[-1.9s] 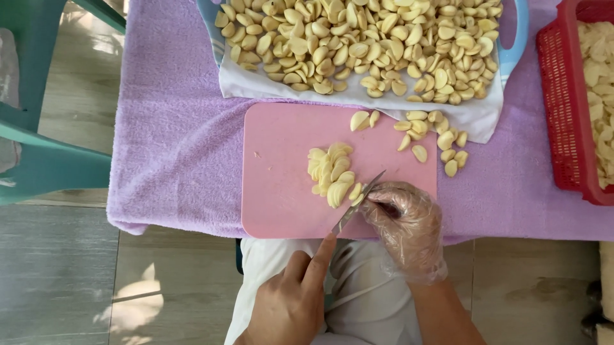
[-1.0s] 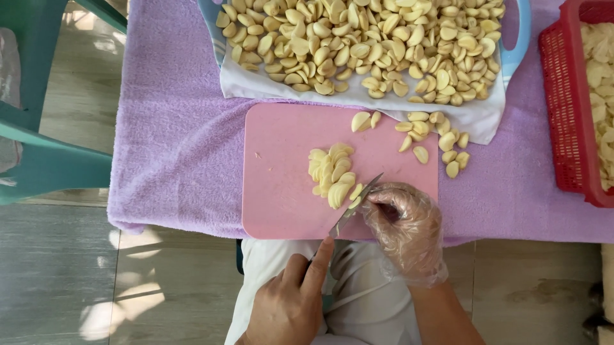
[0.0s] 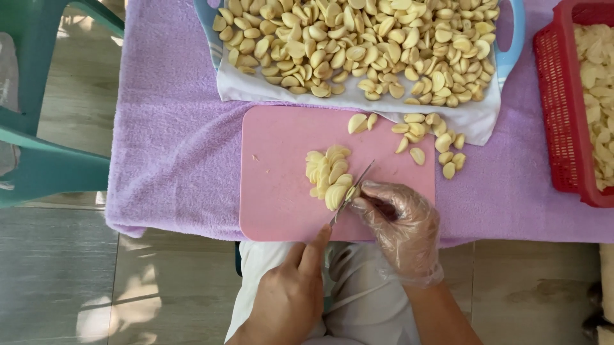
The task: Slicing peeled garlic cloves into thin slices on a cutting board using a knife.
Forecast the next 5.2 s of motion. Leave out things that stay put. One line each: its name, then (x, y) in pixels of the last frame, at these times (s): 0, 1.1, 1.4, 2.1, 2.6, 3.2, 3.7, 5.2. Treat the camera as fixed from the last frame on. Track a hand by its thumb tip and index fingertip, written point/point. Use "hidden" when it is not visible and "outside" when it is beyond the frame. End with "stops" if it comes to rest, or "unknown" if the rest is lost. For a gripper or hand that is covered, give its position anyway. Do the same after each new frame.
small knife with dark handle: (346, 200) (339, 205) (345, 208) (344, 207) (342, 208) (342, 201) (339, 204) (336, 208)
left hand: (310, 270)/(323, 228) (310, 263)/(319, 228) (309, 273)/(322, 235) (302, 271)/(321, 235) (297, 273)/(319, 236) (313, 262)/(322, 226) (308, 259)/(318, 225) (308, 268)/(316, 234)

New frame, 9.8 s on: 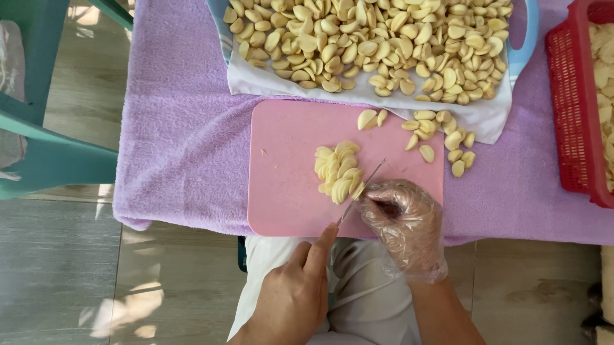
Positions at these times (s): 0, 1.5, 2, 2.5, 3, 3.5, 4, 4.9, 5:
small knife with dark handle: (351, 204) (351, 202) (347, 204) (337, 205) (341, 202) (342, 203) (348, 206) (349, 216) (349, 215)
peeled garlic clove: (427, 126) (427, 126) (427, 126) (427, 126) (432, 126) (438, 126) (402, 179) (374, 194) (374, 193)
left hand: (316, 270)/(329, 227) (307, 266)/(333, 223) (302, 270)/(327, 228) (305, 253)/(317, 224) (306, 250)/(319, 222) (307, 253)/(320, 225) (317, 257)/(327, 225) (314, 276)/(327, 243) (315, 274)/(327, 241)
right hand: (363, 197)/(368, 193) (364, 202)/(365, 196) (362, 199)/(366, 188) (362, 200)/(368, 194) (421, 135)/(424, 127) (433, 132)/(441, 119) (402, 187)/(405, 175) (376, 207)/(378, 189) (376, 206)/(379, 190)

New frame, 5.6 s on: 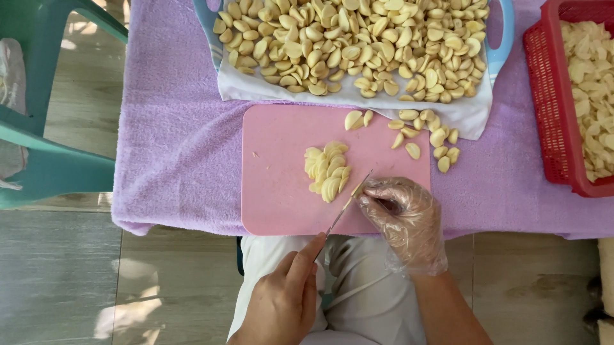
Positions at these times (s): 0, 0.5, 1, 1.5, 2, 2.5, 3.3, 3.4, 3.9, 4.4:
small knife with dark handle: (342, 212) (342, 212) (346, 201) (344, 206) (342, 208) (344, 206) (347, 204) stops
left hand: (309, 272)/(319, 236) (304, 274)/(318, 236) (316, 258)/(325, 223) (311, 266)/(322, 231) (308, 268)/(320, 234) (310, 265)/(322, 230) (311, 262)/(324, 226) (311, 263)/(324, 227) (318, 252)/(328, 219) (312, 258)/(325, 225)

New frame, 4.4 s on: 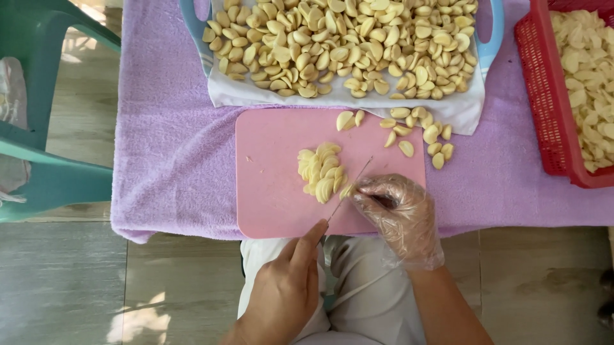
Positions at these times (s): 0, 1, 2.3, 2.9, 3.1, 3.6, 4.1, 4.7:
left hand: (310, 258)/(320, 224) (314, 252)/(323, 219) (307, 265)/(318, 230) (304, 267)/(318, 231) (302, 270)/(317, 232) (317, 247)/(327, 214) (307, 260)/(318, 226) (308, 262)/(320, 226)

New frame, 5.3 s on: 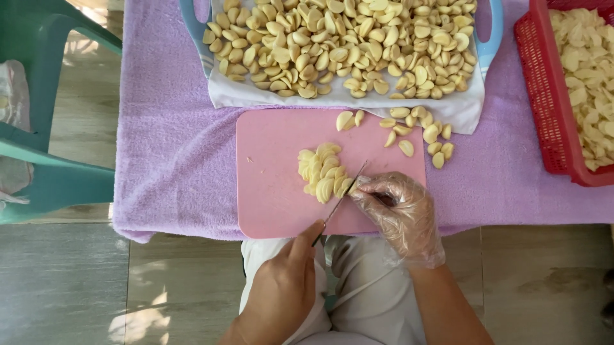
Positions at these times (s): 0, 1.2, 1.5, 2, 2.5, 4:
small knife with dark handle: (338, 203) (340, 203) (341, 203) (346, 194) (340, 201) (343, 199)
left hand: (308, 258)/(317, 224) (307, 261)/(319, 228) (307, 262)/(318, 227) (318, 248)/(325, 215) (307, 259)/(318, 226) (310, 261)/(323, 224)

